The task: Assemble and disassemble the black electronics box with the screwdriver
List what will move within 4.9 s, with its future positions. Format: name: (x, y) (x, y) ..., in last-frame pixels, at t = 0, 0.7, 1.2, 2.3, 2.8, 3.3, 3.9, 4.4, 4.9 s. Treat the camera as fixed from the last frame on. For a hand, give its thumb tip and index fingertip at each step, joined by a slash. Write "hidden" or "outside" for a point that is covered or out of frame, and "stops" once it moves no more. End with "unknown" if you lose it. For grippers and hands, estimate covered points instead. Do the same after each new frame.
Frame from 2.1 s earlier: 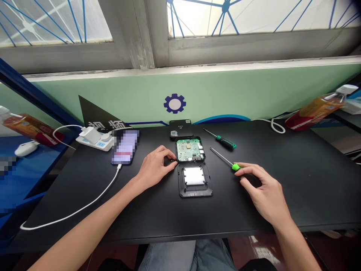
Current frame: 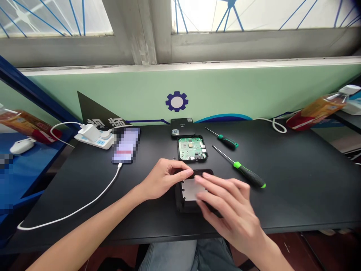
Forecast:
black box cover with metal plate: (193, 190) (197, 184) (198, 191) hidden (237, 190) (249, 195) (227, 181) (204, 177) (203, 180)
black box base with green circuit board: (192, 148) (192, 148) (192, 148) (191, 149) (192, 154) (199, 168) (201, 179) (200, 179) (199, 181)
left hand: (194, 173)/(193, 180) (190, 165)/(190, 168) (196, 171)/(197, 179) (194, 179)/(200, 165) (193, 176)/(199, 166) (201, 190)/(196, 174) (193, 201)/(197, 159) (189, 199)/(195, 153) (192, 201)/(196, 152)
right hand: (208, 199)/(201, 198) (214, 192)/(212, 176) (185, 214)/(215, 168) unknown

